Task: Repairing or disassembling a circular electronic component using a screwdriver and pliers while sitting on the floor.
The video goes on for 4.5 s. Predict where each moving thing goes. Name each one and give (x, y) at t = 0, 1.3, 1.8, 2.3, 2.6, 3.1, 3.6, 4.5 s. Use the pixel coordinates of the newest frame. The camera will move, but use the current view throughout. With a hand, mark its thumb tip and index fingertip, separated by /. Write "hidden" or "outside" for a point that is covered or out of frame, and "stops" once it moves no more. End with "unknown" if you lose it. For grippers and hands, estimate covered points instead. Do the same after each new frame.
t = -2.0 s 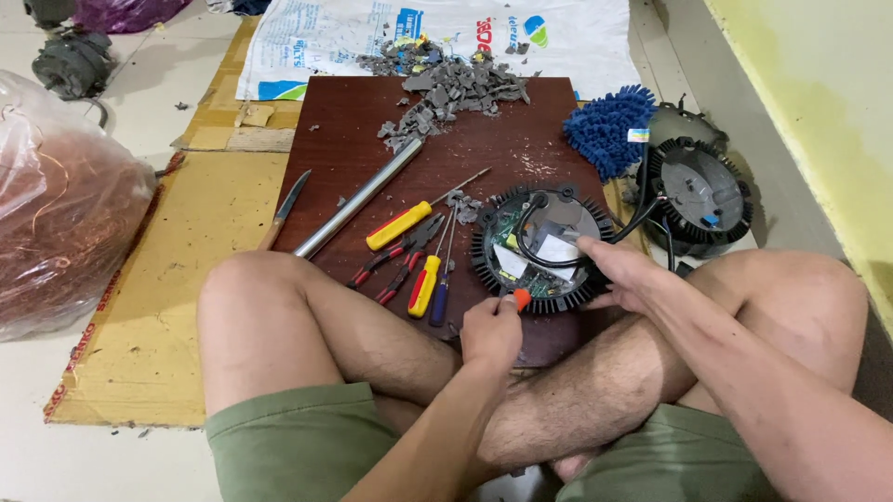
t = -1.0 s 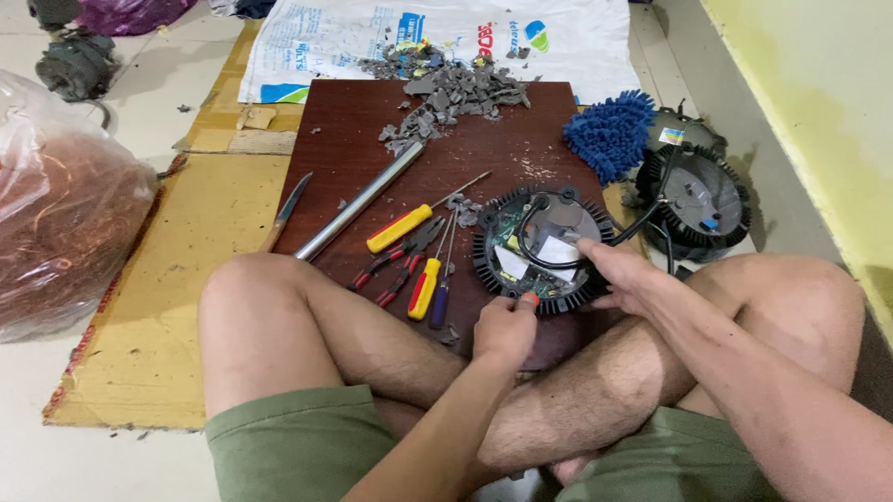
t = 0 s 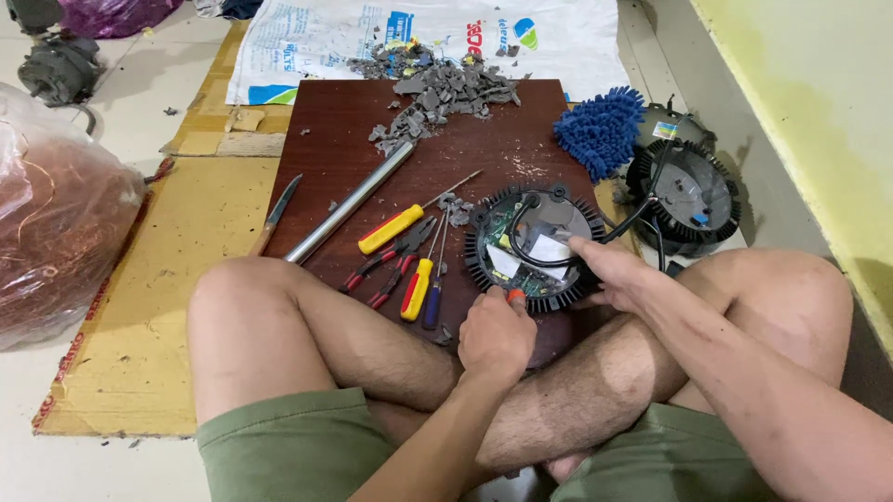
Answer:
left hand: (515, 299)/(505, 307) (528, 295)/(533, 326) (503, 297)/(510, 309) (509, 313)/(517, 308) (507, 316)/(511, 319) (511, 298)/(505, 297) stops

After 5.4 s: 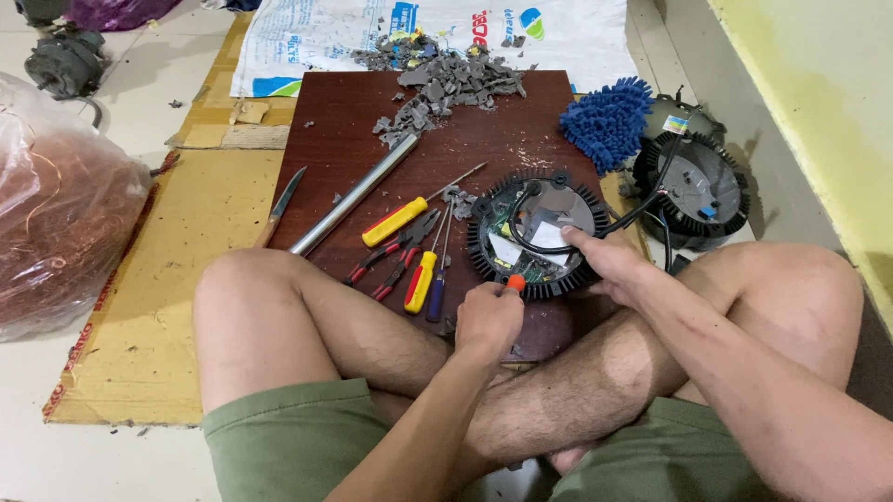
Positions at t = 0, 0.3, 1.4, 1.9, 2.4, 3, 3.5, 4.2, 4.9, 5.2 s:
screwdriver with orange and blue handle: (513, 286) (529, 285) (533, 289) (535, 286) (532, 285) (539, 280) (510, 278) (501, 251) (509, 247) (507, 246)
left hand: (509, 291)/(507, 291) (521, 290)/(524, 290) (530, 291)/(535, 303) (524, 286)/(542, 296) (541, 293)/(522, 288) (538, 267)/(544, 281) (512, 282)/(499, 286) (493, 250)/(492, 245) (499, 243)/(482, 245) (495, 242)/(478, 245)
right hand: (555, 228)/(590, 230) (553, 229)/(587, 234) (552, 227)/(590, 235) (561, 227)/(593, 239) (560, 227)/(592, 238) (539, 226)/(584, 237) (595, 181)/(660, 170) (560, 215)/(584, 241) (566, 216)/(577, 243) (565, 218)/(577, 245)

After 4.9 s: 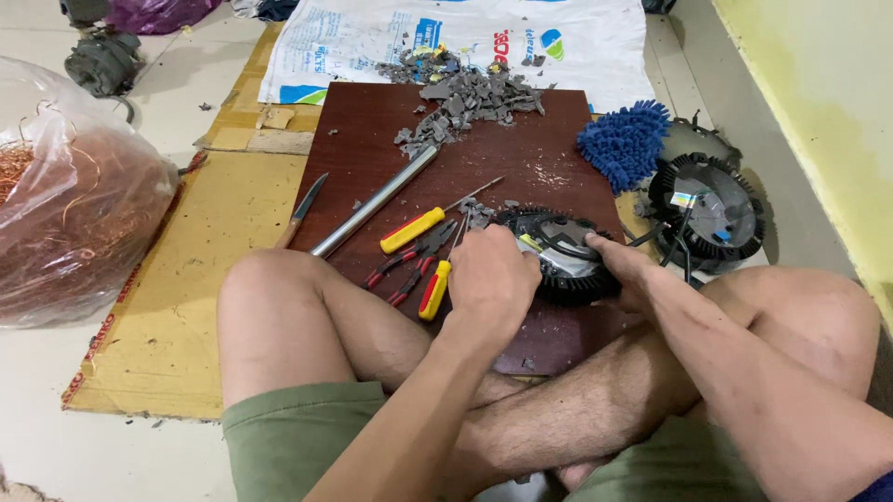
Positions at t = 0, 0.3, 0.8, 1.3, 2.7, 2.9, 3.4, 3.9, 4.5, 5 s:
screwdriver with orange and blue handle: (530, 261) (528, 259) (523, 260) (521, 262) (521, 263) (521, 263) (514, 263) (523, 269) (526, 270) (522, 278)
left hand: (521, 256)/(503, 258) (517, 255)/(500, 258) (508, 248)/(490, 254) (504, 249)/(489, 257) (504, 245)/(487, 253) (503, 246)/(485, 255) (502, 246)/(478, 252) (518, 246)/(500, 260) (516, 255)/(503, 267) (512, 267)/(494, 290)
right hand: (583, 234)/(592, 260) (583, 235)/(592, 262) (581, 236)/(595, 259) (581, 236)/(598, 259) (579, 239)/(595, 260) (581, 236)/(596, 258) (581, 235)/(597, 256) (576, 235)/(593, 256) (554, 231)/(586, 260) (557, 233)/(590, 257)

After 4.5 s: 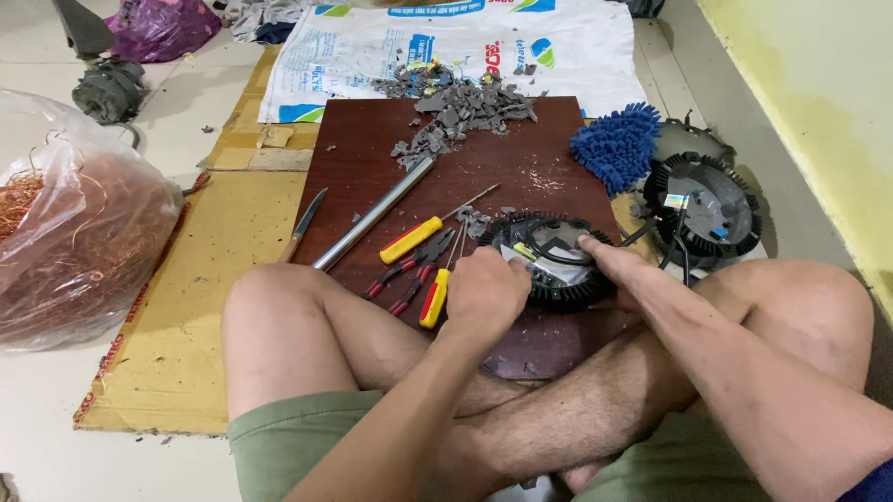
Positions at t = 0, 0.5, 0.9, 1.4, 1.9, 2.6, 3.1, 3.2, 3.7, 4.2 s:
round black finned housing with circuit board and cable: (550, 259) (545, 262) (541, 269) (540, 276) (536, 284) stops
screwdriver with orange and blue handle: (519, 276) (515, 284) (517, 298) (511, 311) (512, 334) (510, 339) (501, 334) (501, 333) (515, 329) (510, 328)
left hand: (508, 262)/(497, 274) (505, 273)/(488, 297) (506, 293)/(494, 311) (512, 304)/(487, 319) (516, 331)/(496, 348) (517, 334)/(498, 355) (510, 335)/(496, 352) (510, 332)/(490, 352) (528, 327)/(506, 341) (508, 313)/(499, 345)
right hand: (545, 236)/(580, 263) (547, 238)/(583, 260) (572, 250)/(594, 258) (554, 247)/(582, 254) (562, 242)/(584, 266) (562, 240)/(594, 249) (588, 246)/(635, 220) (571, 246)/(613, 225) (564, 254)/(589, 237) (566, 253)/(592, 239)

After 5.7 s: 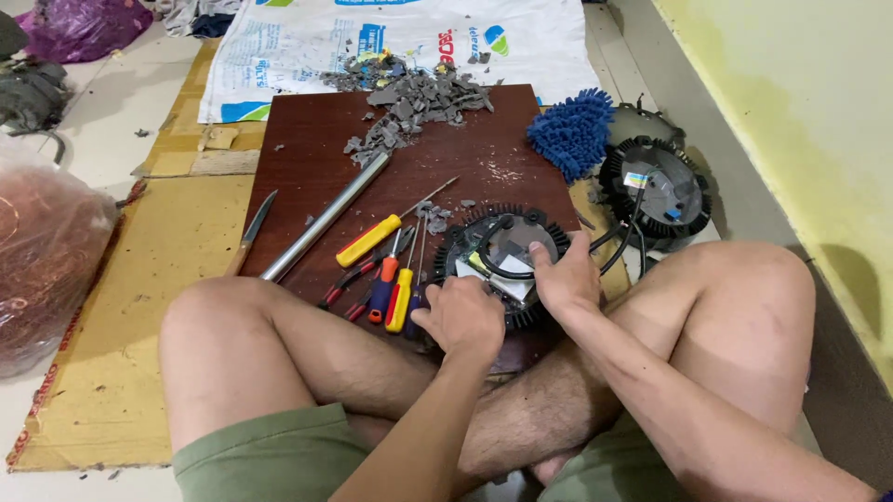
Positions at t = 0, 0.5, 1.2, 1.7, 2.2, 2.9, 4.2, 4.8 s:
screwdriver with orange and blue handle: (386, 275) (386, 275) (386, 275) (386, 275) (386, 275) hidden (462, 315) (471, 319)
left hand: (484, 301)/(490, 302) (492, 303)/(487, 306) (493, 302)/(487, 301) (496, 303)/(491, 301) (494, 299)/(489, 298) (497, 301)/(493, 300) (464, 314)/(463, 331) (477, 329)/(458, 319)

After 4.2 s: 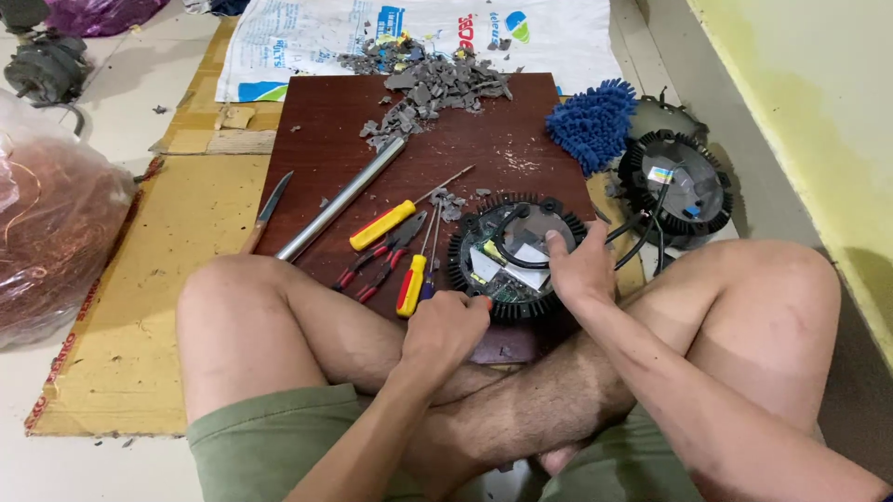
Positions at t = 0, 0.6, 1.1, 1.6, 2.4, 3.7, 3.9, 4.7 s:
screwdriver with orange and blue handle: (474, 303) (483, 307) (487, 297) (398, 241) (413, 269) (616, 217) (567, 239) (464, 328)
left hand: (476, 302)/(474, 319) (488, 317)/(470, 307) (482, 292)/(473, 305) (399, 254)/(399, 246) (425, 274)/(417, 250) (487, 350)/(492, 366) (466, 337)/(470, 357) (482, 331)/(478, 319)
right hand: (554, 232)/(586, 223) (552, 232)/(583, 224) (553, 232)/(586, 224) (567, 215)/(591, 212) (533, 241)/(561, 223) (637, 187)/(615, 195) (556, 237)/(532, 249) (515, 311)/(507, 314)

